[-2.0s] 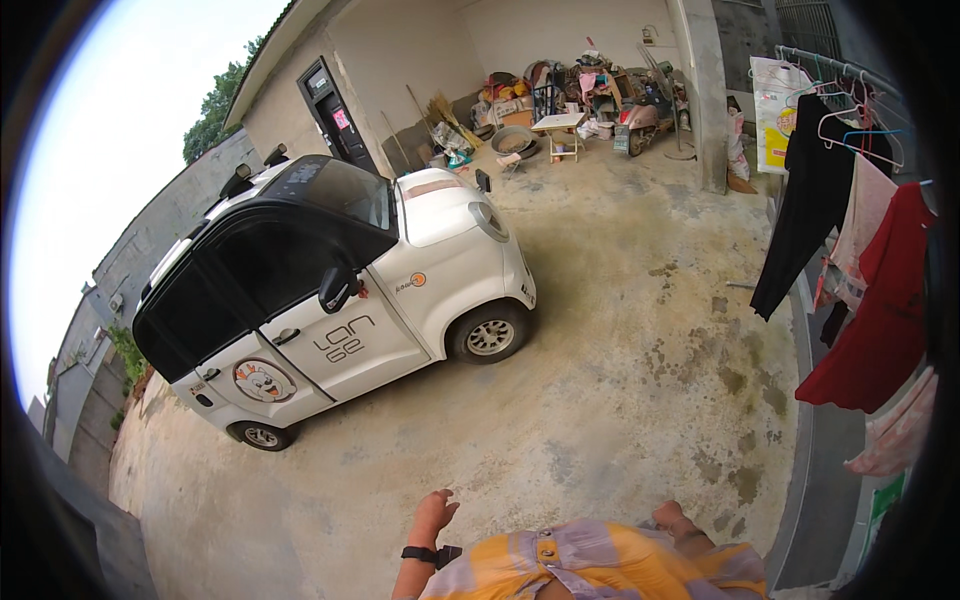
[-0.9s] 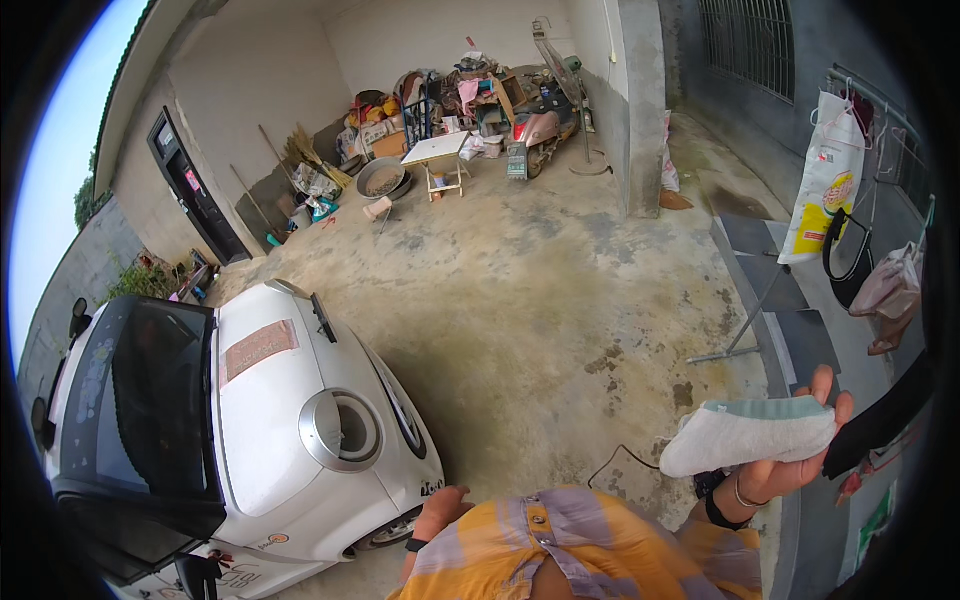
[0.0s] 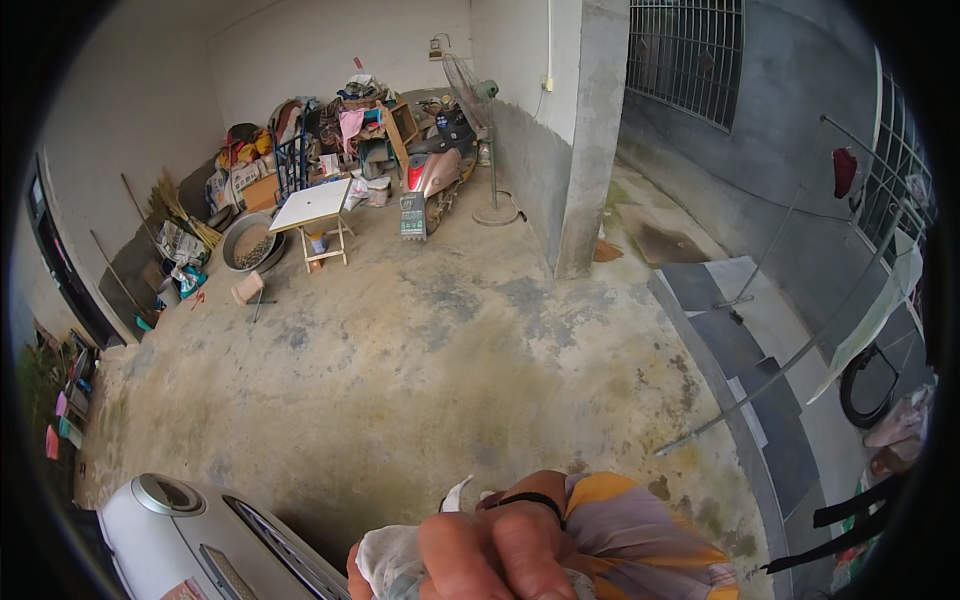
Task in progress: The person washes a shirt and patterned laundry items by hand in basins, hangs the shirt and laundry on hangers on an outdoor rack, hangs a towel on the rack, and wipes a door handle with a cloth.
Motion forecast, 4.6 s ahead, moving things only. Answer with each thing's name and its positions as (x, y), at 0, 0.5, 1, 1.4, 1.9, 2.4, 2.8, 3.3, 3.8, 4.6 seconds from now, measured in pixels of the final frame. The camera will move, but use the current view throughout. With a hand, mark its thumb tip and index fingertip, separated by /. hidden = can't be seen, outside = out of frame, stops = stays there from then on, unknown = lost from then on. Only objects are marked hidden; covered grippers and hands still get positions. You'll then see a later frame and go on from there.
white cloth with green edge: (393, 561) (280, 225) (178, 238) (149, 234) (145, 228) (107, 251) (91, 269) (84, 294) (78, 304) (73, 311)
left hand: (386, 557)/(376, 550) (293, 414)/(290, 415) (229, 359)/(229, 362) (191, 328)/(193, 333) (153, 292)/(152, 296) (122, 311)/(121, 315) (107, 315)/(107, 318) (88, 323)/(88, 326) (76, 315)/(75, 315) (69, 307)/(71, 307)
right hand: outside (284, 180)/(274, 179) (184, 195)/(181, 199) (151, 201)/(148, 203) (151, 195)/(152, 195) (109, 220)/(109, 221) (93, 245)/(91, 244) (79, 282)/(78, 282) (75, 295)/(73, 295) (70, 302)/(70, 302)

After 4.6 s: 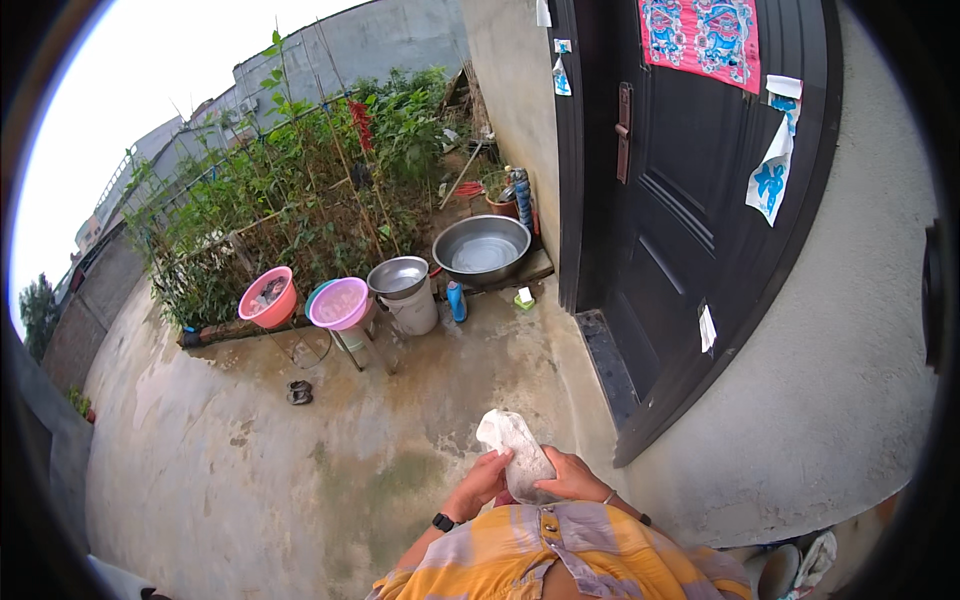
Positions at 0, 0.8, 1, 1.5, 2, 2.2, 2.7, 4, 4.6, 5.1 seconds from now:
white cloth with green edge: (514, 451) (620, 172) (617, 140) (603, 137) (624, 132) (643, 133) (650, 117) (602, 81) hidden hidden
black metal door: (687, 210) (687, 210) (687, 210) (687, 210) (689, 157) (708, 165) (708, 155) (717, 165) hidden hidden
left hand: (510, 454)/(520, 453) (463, 299)/(456, 299) (461, 274)/(452, 276) (474, 238)/(468, 239) (521, 161)/(521, 159) (553, 119)/(553, 120) (585, 68)/(577, 59) (586, 74)/(576, 65) (594, 98)/(585, 95) (498, 318)/(492, 328)
right hand: (537, 488)/(538, 449) (618, 144)/(624, 141) (613, 115)/(618, 114) (599, 115)/(601, 108) (624, 115)/(627, 108) (645, 116)/(647, 112) (656, 102)/(658, 100) (677, 110)/(682, 104) unknown

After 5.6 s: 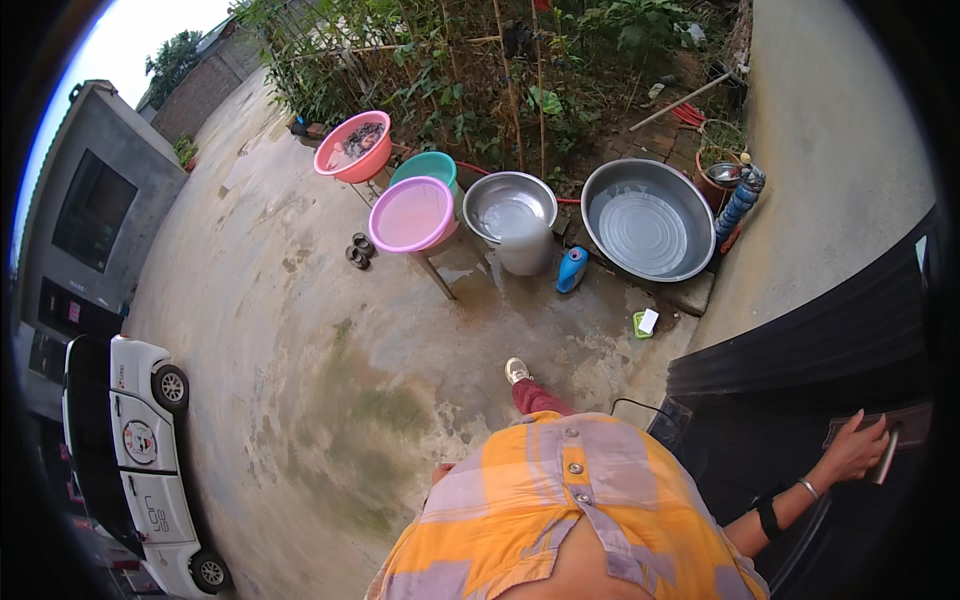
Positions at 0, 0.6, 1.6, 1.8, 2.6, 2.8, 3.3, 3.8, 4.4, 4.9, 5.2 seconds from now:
black metal door: (833, 502) (746, 330) stops
black patterned garment: (363, 138) (363, 138) (363, 138) (363, 138) (363, 138) (363, 138) (366, 131) (358, 124) (352, 137) (343, 140) (341, 143)
left hand: (461, 468)/(459, 471) (378, 439)/(379, 441) (277, 314)/(279, 316) (257, 251)/(260, 252) (282, 129)/(284, 131) (304, 131)/(307, 133) (336, 135)/(338, 143) (335, 129)/(338, 131) (334, 138)/(330, 140) (336, 134)/(340, 136) (332, 132)/(336, 132)
right hand: (865, 406)/(884, 407) (510, 263)/(513, 248) (339, 218)/(346, 212) (325, 205)/(331, 201) (306, 137)/(312, 139) (328, 127)/(337, 130) (343, 136)/(351, 135) (331, 123)/(334, 130) (344, 121)/(358, 114) (323, 129)/(330, 132) (337, 126)/(339, 134)

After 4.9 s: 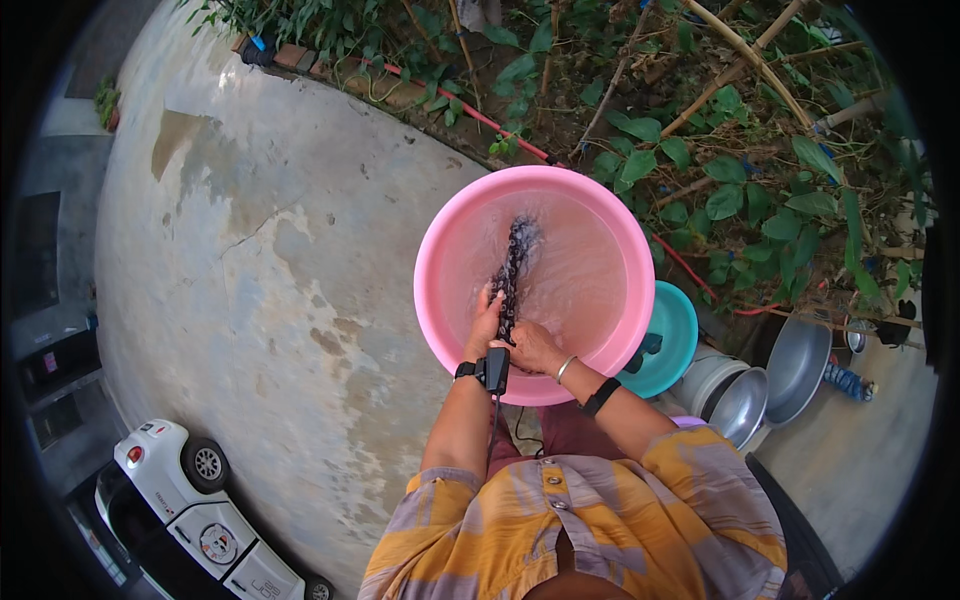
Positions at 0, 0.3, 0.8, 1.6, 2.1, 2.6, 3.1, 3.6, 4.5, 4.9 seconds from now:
black patterned garment: (511, 277) (518, 301) (542, 328) (504, 335) (520, 338) (542, 331) (510, 307) (500, 310) (518, 319) (491, 320)
pink checked garment: (528, 322) (558, 300) (554, 287) (502, 306) (530, 303) (559, 299) (528, 328) (537, 337) (532, 339) (538, 316)
left hand: (511, 290)/(510, 278) (510, 301)/(522, 299) (528, 325)/(534, 329) (490, 303)/(510, 303) (517, 315)/(528, 315) (536, 323)/(508, 304) (522, 311)/(535, 317) (518, 338)/(527, 329) (509, 372)/(538, 361) (521, 348)/(536, 351)
right hand: (509, 334)/(527, 336) (543, 314)/(548, 330) (553, 317)/(552, 309) (517, 332)/(515, 321) (523, 323)/(529, 321) (556, 303)/(579, 272) (531, 343)/(527, 326) (546, 381)/(591, 337) (519, 402)/(558, 370) (537, 359)/(548, 343)

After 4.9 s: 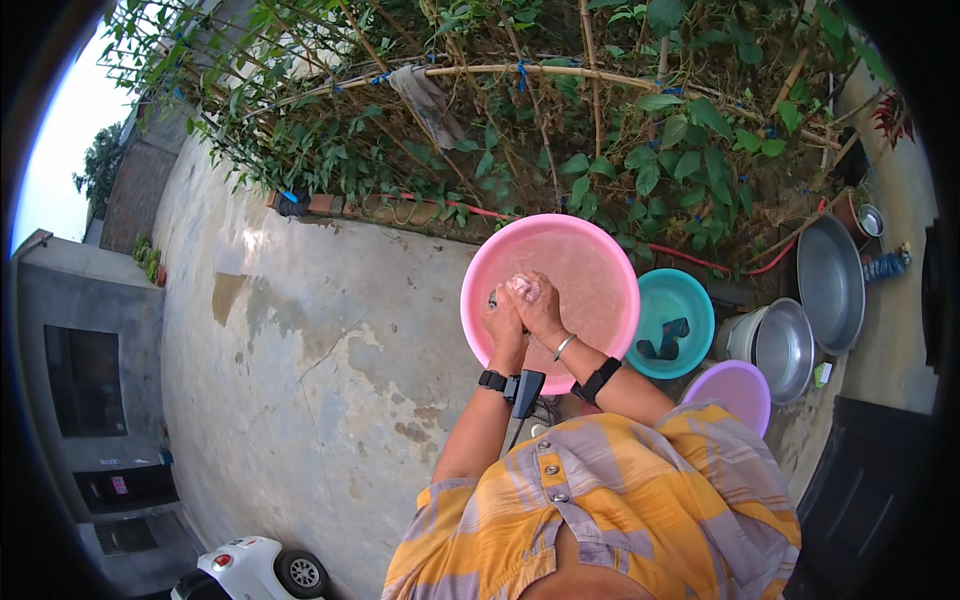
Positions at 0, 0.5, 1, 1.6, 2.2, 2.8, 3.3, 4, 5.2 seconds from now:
black patterned garment: (497, 300) (525, 324) (557, 380) (710, 431) (720, 404) (722, 418) (729, 409) (741, 411) (727, 422)
pink checked garment: (523, 288) (534, 292) (578, 377) (731, 443) (732, 400) (733, 397) (730, 387) (732, 392) (735, 402)
left hand: (500, 285)/(512, 288) (511, 297)/(521, 308) (549, 368)/(567, 363) (710, 422)/(711, 416) (713, 418)/(709, 401) (721, 395)/(723, 402) (715, 399)/(716, 399) (726, 400)/(720, 374) (729, 397)/(726, 404)
right hand: (509, 287)/(517, 282) (522, 293)/(522, 301) (594, 375)/(591, 364) (747, 442)/(748, 439) (722, 425)/(734, 408) (729, 412)/(732, 405) (741, 406)/(734, 414) (730, 415)/(748, 400) (741, 401)/(741, 407)

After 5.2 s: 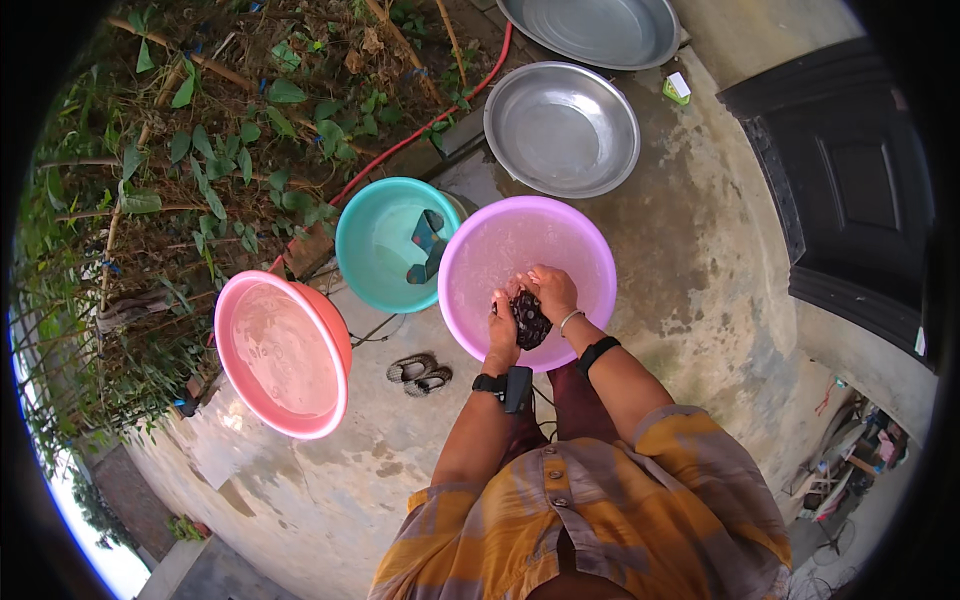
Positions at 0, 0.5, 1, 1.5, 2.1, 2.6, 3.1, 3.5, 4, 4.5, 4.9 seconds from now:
black patterned garment: (528, 318) (531, 310) (529, 323) (549, 365) (558, 407) (544, 439) (562, 419) (562, 407) (577, 481) (708, 546) (746, 571)
pink checked garment: (519, 285) (507, 282) (508, 289) (517, 321) (551, 352) (531, 417) (569, 392) (580, 368) (606, 455) (748, 533) (780, 539)
left hand: (498, 293)/(514, 293) (502, 296)/(488, 285) (503, 297)/(505, 291) (515, 334)/(522, 322) (518, 354)/(556, 343) (504, 392)/(549, 372) (537, 373)/(547, 359) (548, 372)/(551, 361) (551, 445)/(600, 409) (731, 534)/(743, 504) (772, 545)/(774, 536)
right hand: (524, 278)/(536, 280) (528, 308)/(524, 271) (525, 309)/(533, 295) (543, 335)/(541, 331) (546, 383)/(540, 361) (544, 449)/(561, 444) (572, 418)/(577, 404) (570, 386)/(565, 381) (655, 463)/(643, 440) (767, 548)/(768, 538) (740, 593)/(747, 589)

